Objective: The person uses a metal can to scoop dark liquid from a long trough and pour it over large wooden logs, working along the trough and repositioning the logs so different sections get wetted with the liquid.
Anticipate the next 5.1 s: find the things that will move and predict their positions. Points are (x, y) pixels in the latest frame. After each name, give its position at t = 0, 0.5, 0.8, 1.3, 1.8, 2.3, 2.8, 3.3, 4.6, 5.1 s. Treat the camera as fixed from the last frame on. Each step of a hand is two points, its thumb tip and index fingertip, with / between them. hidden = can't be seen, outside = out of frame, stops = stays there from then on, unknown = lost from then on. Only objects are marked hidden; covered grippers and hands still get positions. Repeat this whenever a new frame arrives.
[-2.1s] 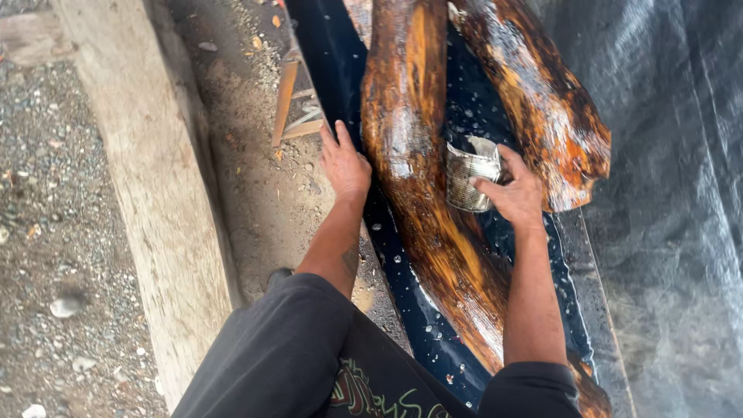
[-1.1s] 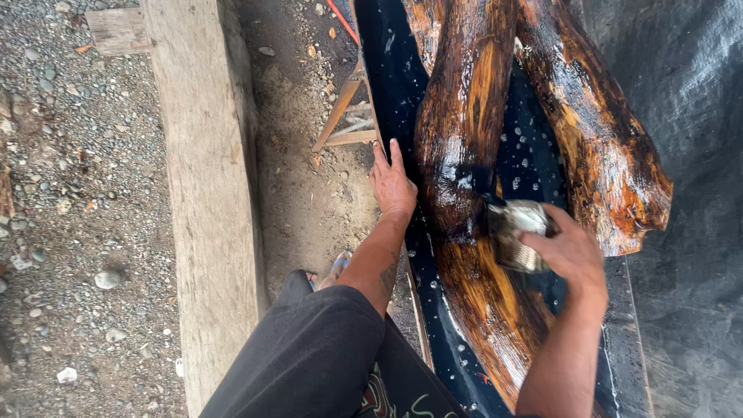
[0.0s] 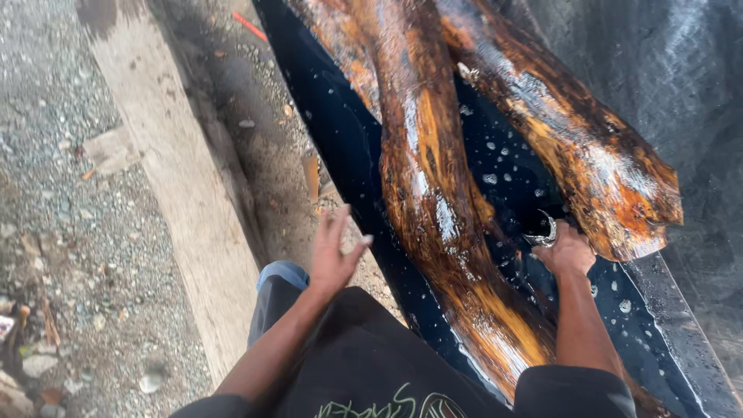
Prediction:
dented silver metal can: (539, 229) (573, 207) (616, 168) (596, 123) (592, 109) (561, 116) (526, 206) (508, 172) (530, 64) (591, 153)
left hand: (364, 241)/(337, 206) (290, 106)/(245, 87) (297, 53)/(253, 53) (303, 77)/(275, 80) (305, 79)/(272, 72) (305, 82)/(277, 75) (302, 86)/(272, 83) (304, 83)/(280, 78) (309, 77)/(281, 69) (309, 80)/(280, 71)
right hand: (533, 251)/(561, 220) (573, 220)/(611, 201) (613, 179)/(663, 154) (594, 126)/(635, 96) (579, 115)/(619, 78) (546, 146)/(597, 106) (519, 225)/(552, 199) (500, 193)/(533, 167) (519, 67)/(560, 24) (573, 149)/(623, 120)

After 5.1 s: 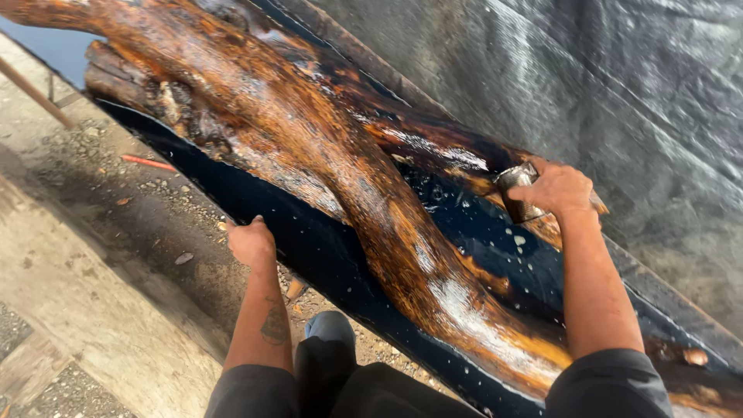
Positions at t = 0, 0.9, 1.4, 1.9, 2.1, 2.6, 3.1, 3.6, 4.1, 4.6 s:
dented silver metal can: (521, 193) (446, 213) (484, 226) (509, 284) (480, 273) (416, 201) (414, 198) (427, 198) (431, 208) (482, 230)
right hand: (509, 195)/(529, 161) (449, 232)/(459, 199) (484, 238)/(508, 214) (510, 294)/(541, 256) (481, 278)/(506, 241) (410, 204)/(427, 162) (400, 206)/(439, 171) (411, 228)/(461, 178) (411, 239)/(466, 192) (470, 255)/(508, 218)

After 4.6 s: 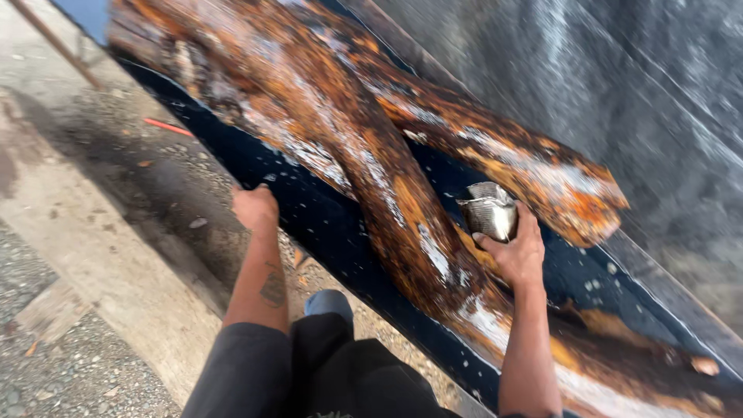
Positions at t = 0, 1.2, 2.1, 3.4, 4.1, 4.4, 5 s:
dented silver metal can: (490, 212) (495, 204) (601, 191) (503, 220) (478, 201) (502, 208) (465, 237)
right hand: (475, 238)/(519, 202) (487, 224)/(515, 202) (587, 205)/(643, 184) (501, 243)/(523, 208) (470, 218)/(499, 194) (490, 232)/(518, 206) (456, 262)/(497, 224)

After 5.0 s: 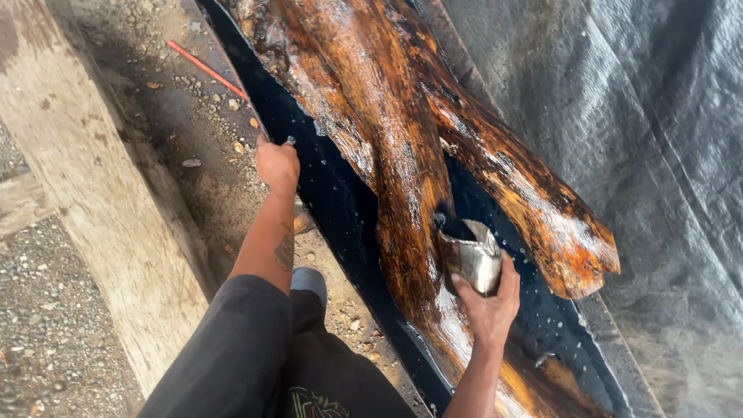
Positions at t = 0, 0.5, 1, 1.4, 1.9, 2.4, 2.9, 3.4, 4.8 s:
dented silver metal can: (470, 257) (443, 113) (427, 68) (455, 214) (518, 314) (492, 257) (486, 230) (495, 226) outside
right hand: (455, 277)/(504, 252) (428, 137)/(477, 95) (416, 95)/(462, 45) (442, 241)/(490, 205) (504, 337)/(546, 316) (484, 274)/(512, 248) (473, 245)/(507, 230) (485, 249)/(519, 224) outside

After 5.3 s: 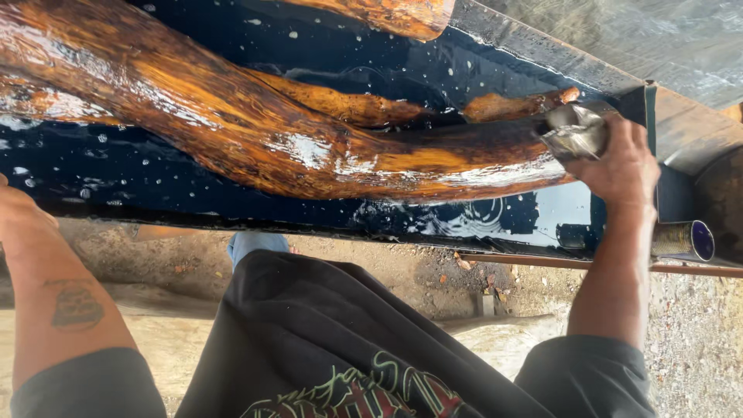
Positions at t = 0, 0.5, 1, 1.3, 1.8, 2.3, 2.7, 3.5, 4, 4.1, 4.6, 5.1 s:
dented silver metal can: (574, 134) (431, 79) (349, 59) (332, 44) (298, 54) (308, 87) (417, 135) (641, 160) (633, 177) (611, 192) (536, 202) (600, 201)
left hand: (11, 160)/outside outside outside outside outside (103, 233)/(115, 234) (215, 222)/(216, 219) (254, 194)/(240, 213) (258, 201)/(234, 227) stops
right hand: (568, 167)/(609, 116) (442, 105)/(449, 61) (359, 84)/(358, 33) (333, 77)/(352, 33) (312, 93)/(324, 37) (333, 120)/(335, 56) (436, 163)/(438, 103) (642, 188)/(669, 147) (625, 207)/(663, 176) (603, 218)/(634, 192) (533, 223)/(553, 201) (592, 218)/(617, 210)

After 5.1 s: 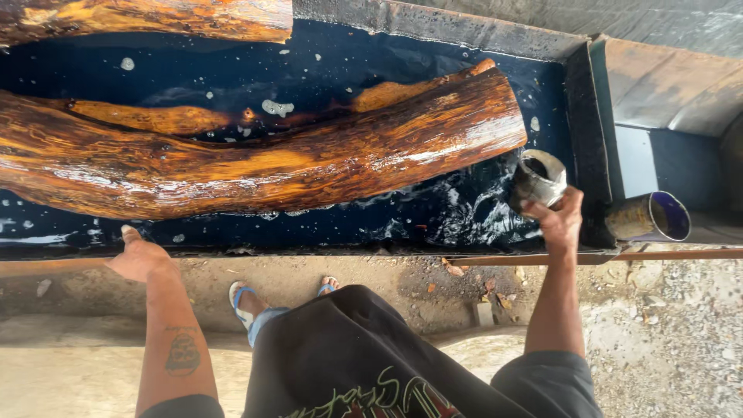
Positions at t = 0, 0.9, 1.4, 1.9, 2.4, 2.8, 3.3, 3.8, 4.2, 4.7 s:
dented silver metal can: (537, 181) (532, 139) (384, 154) (129, 126) outside outside outside outside outside outside
left hand: (123, 228)/(112, 256) (133, 221)/(119, 255) (140, 220)/(124, 239) (128, 259)/(129, 254) outside (112, 417)/outside outside (87, 401)/(114, 407) outside outside
right hand: (527, 203)/(564, 189) (531, 166)/(562, 119) (393, 183)/(396, 124) (155, 157)/(132, 92) outside outside outside (5, 219)/outside outside outside

